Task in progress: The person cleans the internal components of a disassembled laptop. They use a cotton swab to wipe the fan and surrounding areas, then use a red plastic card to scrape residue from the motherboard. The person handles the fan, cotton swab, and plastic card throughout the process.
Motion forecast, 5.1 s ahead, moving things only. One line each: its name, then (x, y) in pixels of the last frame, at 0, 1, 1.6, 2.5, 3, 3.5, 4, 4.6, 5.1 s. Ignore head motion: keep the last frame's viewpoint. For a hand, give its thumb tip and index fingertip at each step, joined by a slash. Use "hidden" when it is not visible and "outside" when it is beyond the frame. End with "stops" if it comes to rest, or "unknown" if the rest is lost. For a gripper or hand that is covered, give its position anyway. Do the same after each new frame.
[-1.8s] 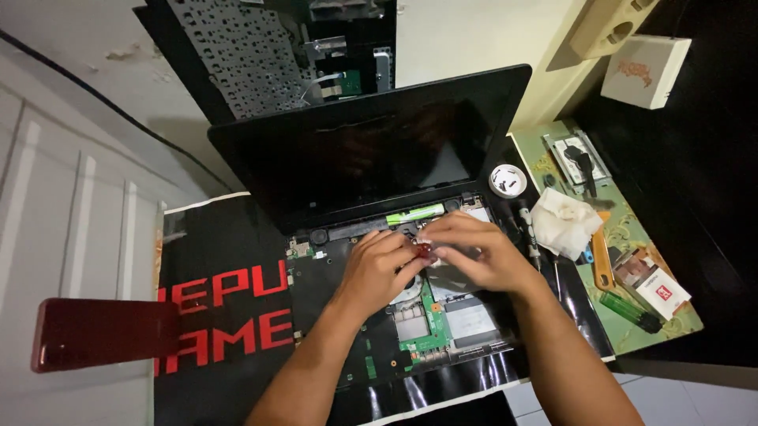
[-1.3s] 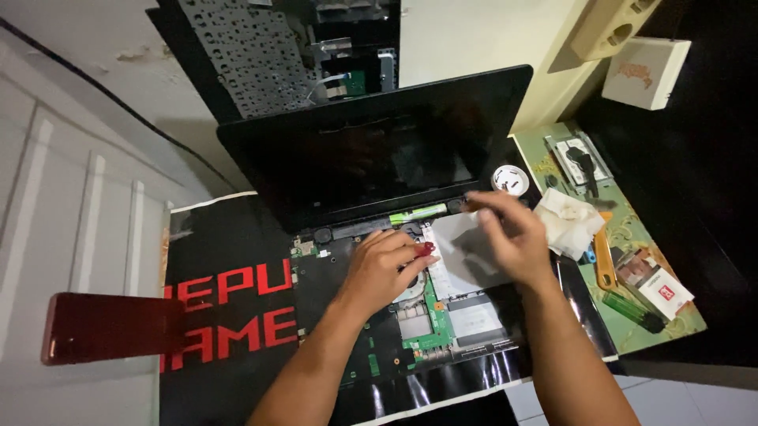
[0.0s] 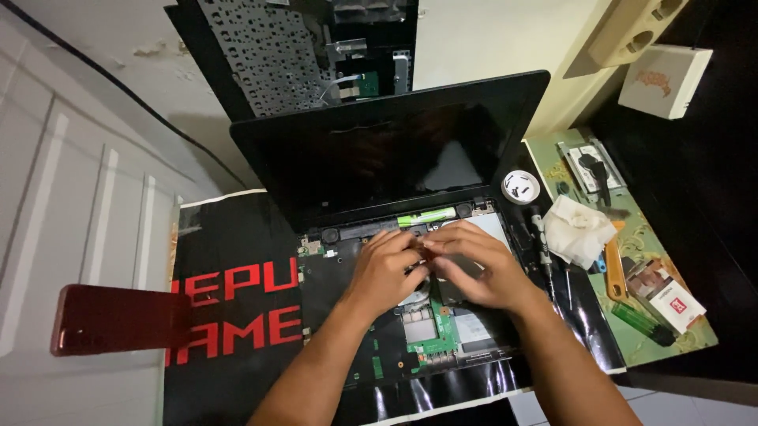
small red-handled tool: (423, 244) hidden hidden hidden (437, 251) hidden hidden hidden hidden
left hand: (427, 264)/(416, 268) (425, 270)/(419, 262) (394, 237)/(413, 238) (370, 223)/(388, 212) (370, 222)/(389, 212) (370, 223)/(390, 214) stops

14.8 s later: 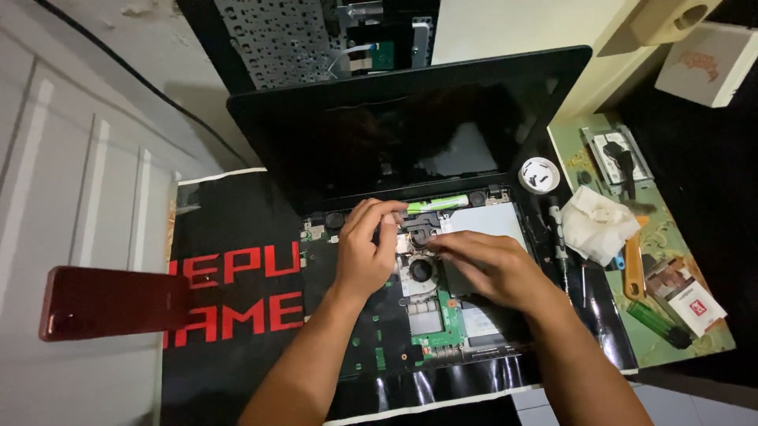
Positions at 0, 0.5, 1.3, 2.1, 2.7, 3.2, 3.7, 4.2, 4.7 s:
right hand: (445, 256)/(427, 240) (626, 190)/(637, 162) (546, 172)/(545, 168) (543, 176)/(541, 173) (550, 183)/(542, 178) (543, 191)/(539, 180) (543, 194)/(539, 181) (541, 191)/(539, 177) (553, 173)/(554, 168)

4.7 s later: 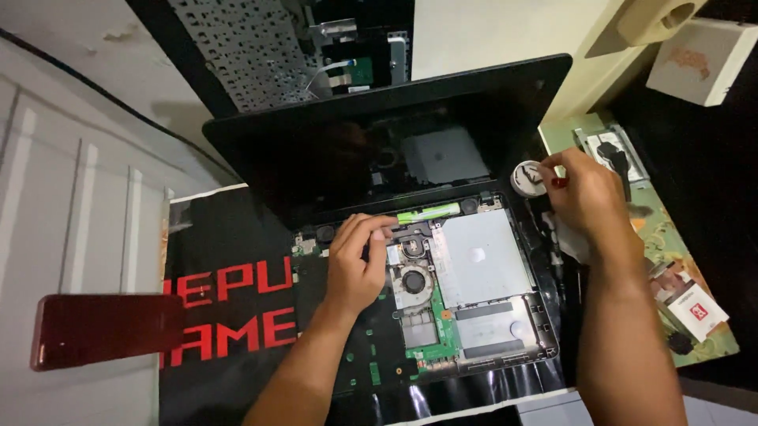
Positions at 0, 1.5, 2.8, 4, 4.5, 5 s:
small red-handled tool: (558, 182) (572, 188) (569, 186) (581, 185) (592, 183) hidden
black plastic motherboard cover sheet: (368, 327) (368, 327) (368, 327) (341, 321) (336, 317) (339, 332)
left hand: (379, 230)/(396, 224) (282, 232)/(301, 226) (278, 253)/(314, 253) (327, 264)/(333, 270) (323, 256)/(334, 254) (335, 223)/(341, 228)
right hand: (546, 175)/(547, 169) (552, 165)/(557, 166) (550, 165)/(551, 166) (562, 162)/(562, 161) (571, 160)/(573, 162) (550, 163)/(559, 173)

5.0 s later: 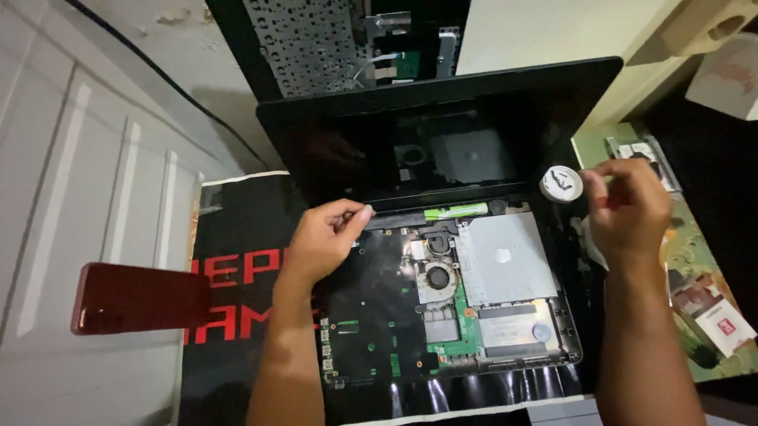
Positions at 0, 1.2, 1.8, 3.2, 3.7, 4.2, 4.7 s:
small red-handled tool: hidden (481, 261) (477, 266) hidden hidden (430, 324) (429, 319)
black plastic motherboard cover sheet: (373, 305) (373, 305) (373, 305) (359, 312) stops
left hand: (367, 214)/(372, 219) (436, 252)/(437, 254) (420, 235)/(420, 236) (352, 200)/(351, 205) (351, 199)/(351, 205) (366, 209)/(360, 208) (381, 221)/(370, 215)
right hand: (585, 168)/(595, 178) (443, 251)/(450, 257) (436, 254)/(426, 240) (440, 370)/(437, 358) (431, 369)/(440, 366) (411, 326)/(411, 328) (408, 321)/(413, 324)

